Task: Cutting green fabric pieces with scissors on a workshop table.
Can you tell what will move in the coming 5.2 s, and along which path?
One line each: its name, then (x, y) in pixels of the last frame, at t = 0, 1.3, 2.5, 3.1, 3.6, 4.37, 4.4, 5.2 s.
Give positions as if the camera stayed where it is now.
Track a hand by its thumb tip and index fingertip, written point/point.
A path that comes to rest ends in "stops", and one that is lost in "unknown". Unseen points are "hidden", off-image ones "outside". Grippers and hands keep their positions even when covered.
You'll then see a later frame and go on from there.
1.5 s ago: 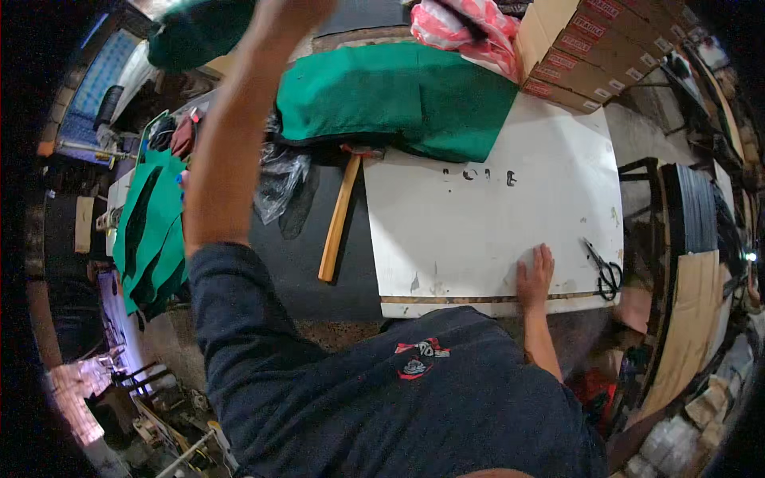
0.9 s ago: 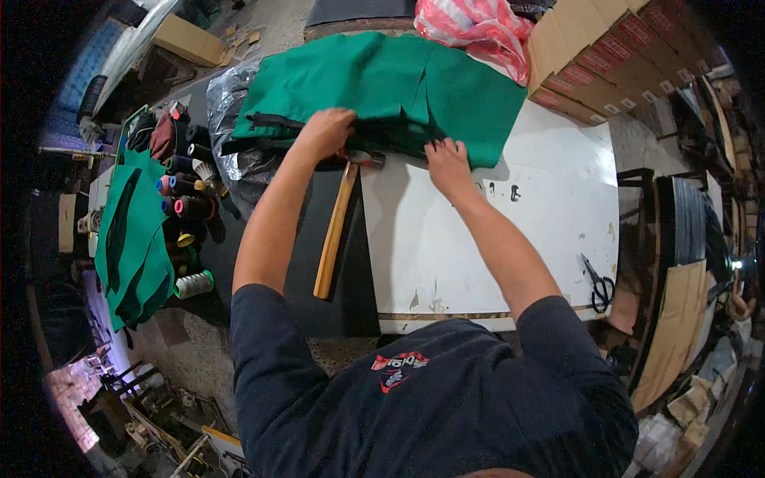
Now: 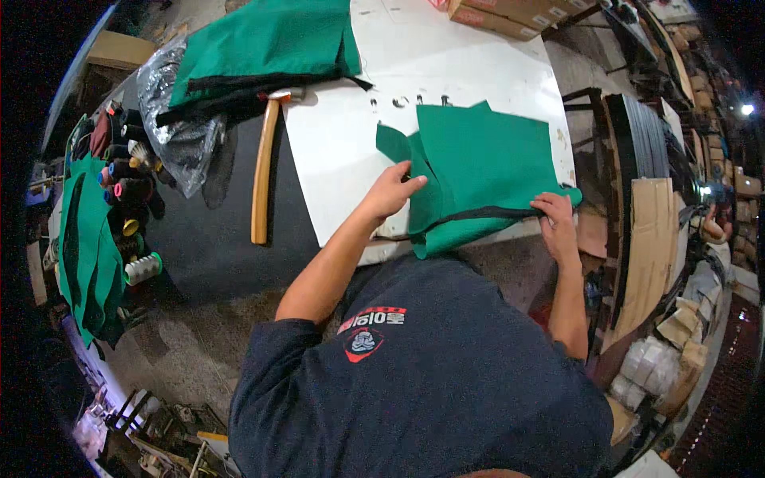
green fabric piece with black zipper: (478, 173) (501, 192) (507, 206) (515, 202) (453, 191) (454, 199) (456, 199) (470, 213)
left hand: (424, 176)/(422, 168) (448, 236)/(438, 212) (527, 209)/(535, 192) (536, 222)/(546, 212) (443, 260)/(457, 246) (455, 259)/(462, 256) (455, 258)/(461, 255) (503, 220)/(486, 206)
right hand: (544, 218)/(535, 206) (505, 249)/(514, 247) (579, 205)/(586, 184) (555, 245)/(564, 227) (476, 274)/(483, 267) (474, 281)/(480, 277) (474, 281)/(481, 276) (516, 226)/(507, 213)

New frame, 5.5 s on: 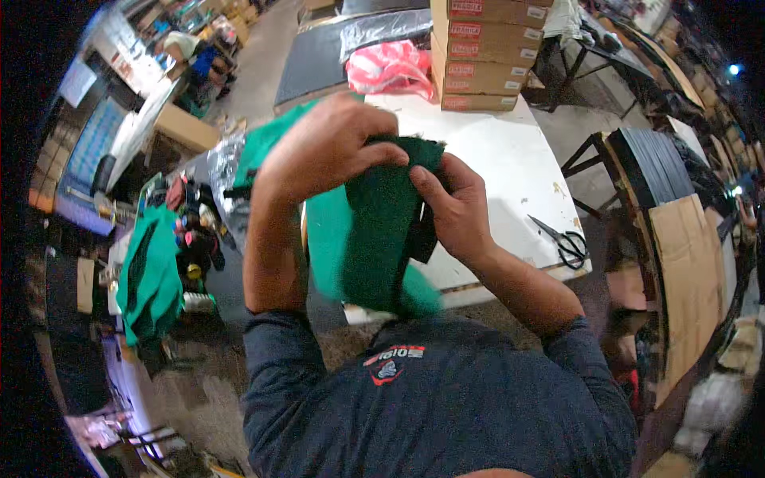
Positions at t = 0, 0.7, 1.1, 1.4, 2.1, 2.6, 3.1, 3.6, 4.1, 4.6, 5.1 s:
black scissors: (562, 241) (562, 241) (562, 241) (562, 241) (526, 278) (481, 282) (481, 285) (479, 286) (471, 294) (456, 306) (450, 312)
green fabric piece with black zipper: (368, 227) (417, 186) (424, 197) (420, 198) (424, 193) (420, 195) (420, 194) (421, 197) (421, 199) (424, 203) (426, 207)
left hand: (408, 159)/(385, 143) (472, 238)/(478, 230) (457, 252)/(466, 256) (461, 250)/(465, 252) (474, 241)/(474, 245) (473, 239)/(472, 241) (473, 241)/(472, 241) (478, 251)/(474, 251) (474, 258)/(471, 259) (463, 271)/(461, 271) (462, 277)/(458, 274)
right hand: (420, 172)/(413, 162) (468, 253)/(466, 256) (474, 258)/(471, 263) (520, 253)/(525, 243) (520, 297)/(516, 290) (466, 300)/(471, 289) (468, 302)/(469, 294) (467, 302)/(470, 292) (456, 310)/(457, 309) (440, 321)/(442, 319) (433, 324)/(435, 329)

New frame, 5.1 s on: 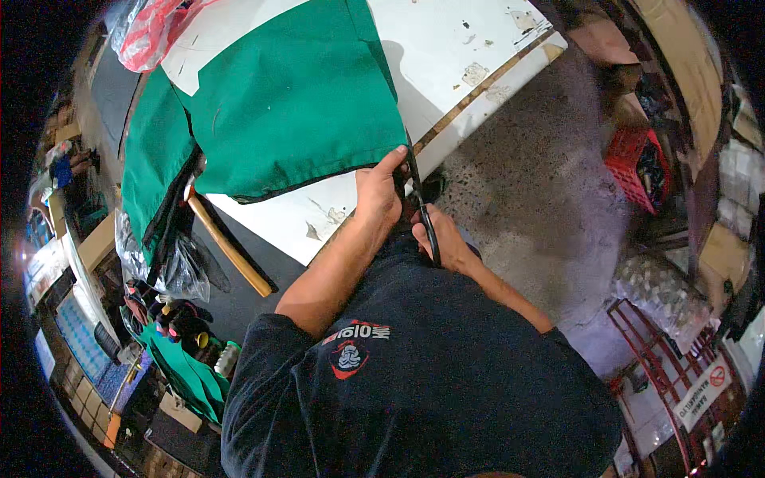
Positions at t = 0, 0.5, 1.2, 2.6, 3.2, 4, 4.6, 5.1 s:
black scissors: (420, 201) (420, 203) (425, 190) (470, 18) (484, 22) stops
green fabric piece with black zipper: (296, 105) (299, 104) (305, 98) (293, 183) (301, 182) (212, 457) hidden (153, 157)
left hand: (404, 149)/(397, 147) (405, 149)/(399, 148) (410, 151)/(405, 151) (305, 264)/(286, 263) (201, 240)/(195, 249) outside unknown
right hand: (409, 225)/(418, 222) (406, 226)/(421, 232) (413, 213)/(421, 224) (488, 35)/(495, 16) (412, 122)/(390, 79) (351, 163)/(325, 149) (314, 134)/(293, 103) (300, 123)/(287, 98)

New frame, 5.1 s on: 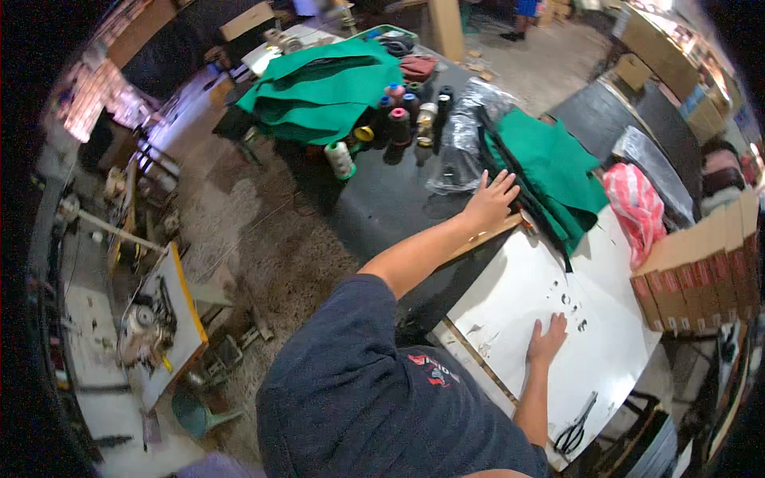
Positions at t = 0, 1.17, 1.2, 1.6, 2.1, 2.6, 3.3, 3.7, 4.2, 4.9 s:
green fabric piece with black zipper: (320, 90) (339, 81) (344, 77) (324, 6) (549, 286) (520, 324) (503, 314) (503, 335) (523, 337) (566, 341)
left hand: (509, 211)/(516, 189) (319, 69)/(321, 65) (322, 65)/(323, 64) outside (486, 287)/(497, 285) (476, 295)/(485, 285) (560, 243)/(545, 240) (549, 317)/(560, 312) (573, 325)/(579, 323) (511, 376)/(528, 365)
right hand: (540, 322)/(557, 313) (242, 132)/(238, 107) (286, 138)/(276, 112) (471, 302)/(482, 298) (513, 398)/(511, 378) (535, 418)/(543, 418) (474, 389)/(482, 384) (531, 405)/(530, 409) (567, 384)/(572, 386) (527, 398)/(529, 395)

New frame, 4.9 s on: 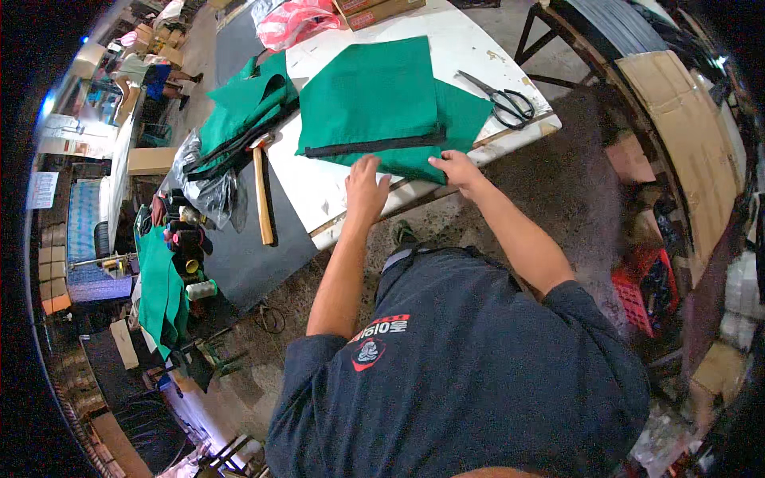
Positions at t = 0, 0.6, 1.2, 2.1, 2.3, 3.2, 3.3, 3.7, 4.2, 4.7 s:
black scissors: (498, 99) (498, 99) (498, 99) (507, 99) (516, 112) (453, 124) (447, 126) (435, 119) (412, 90) (430, 157)
green fabric piece with black zipper: (382, 110) (379, 111) (384, 108) (381, 109) (387, 104) (372, 110) (372, 110) (367, 108) (346, 105) (347, 108)
left hand: (388, 179)/(380, 159) (418, 161)/(421, 136) (428, 150)/(431, 134) (442, 175)/(447, 172) (440, 175)/(447, 169) (428, 157)/(429, 141) (425, 157)/(425, 143) (417, 157)/(417, 156) (387, 128)/(407, 129) (395, 128)/(394, 137)
right hand: (431, 160)/(439, 156) (436, 171)/(441, 160) (438, 177)/(439, 166) (515, 113)/(524, 104) (513, 125)/(519, 123) (438, 145)/(463, 135) (440, 148)/(460, 133) (428, 138)/(449, 122) (393, 106)/(415, 96) (435, 155)/(432, 156)

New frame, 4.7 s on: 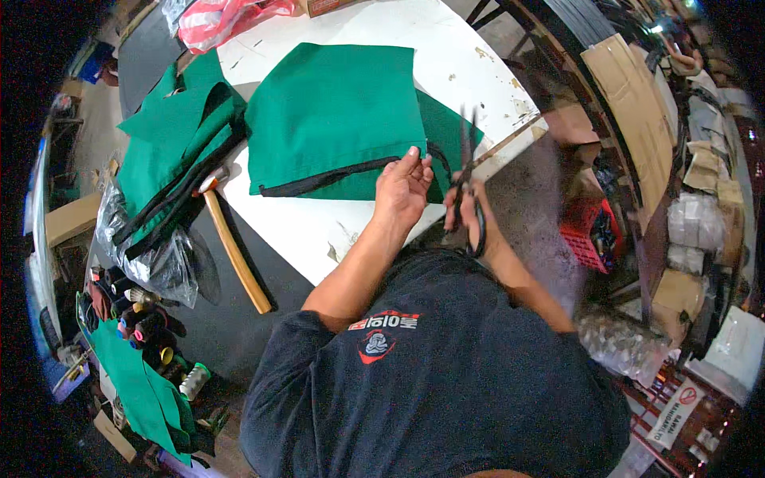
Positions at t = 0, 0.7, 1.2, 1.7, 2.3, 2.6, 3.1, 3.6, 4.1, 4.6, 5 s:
black scissors: (466, 185) (444, 211) (443, 212) (443, 211) (442, 213) (441, 214) (436, 217) (449, 213) (525, 230) (441, 218) (434, 214)
green fabric piece with black zipper: (341, 123) (357, 118) (357, 121) (356, 120) (355, 120) (357, 120) (358, 120) stops
left hand: (412, 149)/(409, 158) (423, 160)/(421, 170) (426, 166)/(426, 170) (429, 168)/(430, 170) (429, 170)/(429, 173) (426, 170)/(427, 175) (428, 173)/(427, 177) (423, 171)/(420, 174) (409, 177)/(411, 190) (408, 186)/(423, 159) (409, 187)/(418, 175)
right hand: (474, 185)/(454, 177) (432, 228)/(436, 211) (427, 227)/(439, 211) (429, 229)/(440, 211) (428, 228)/(438, 218) (426, 232)/(436, 220) (419, 236)/(432, 222) (437, 224)/(438, 225) (529, 212)/(509, 210) (429, 229)/(434, 221) (419, 225)/(426, 222)

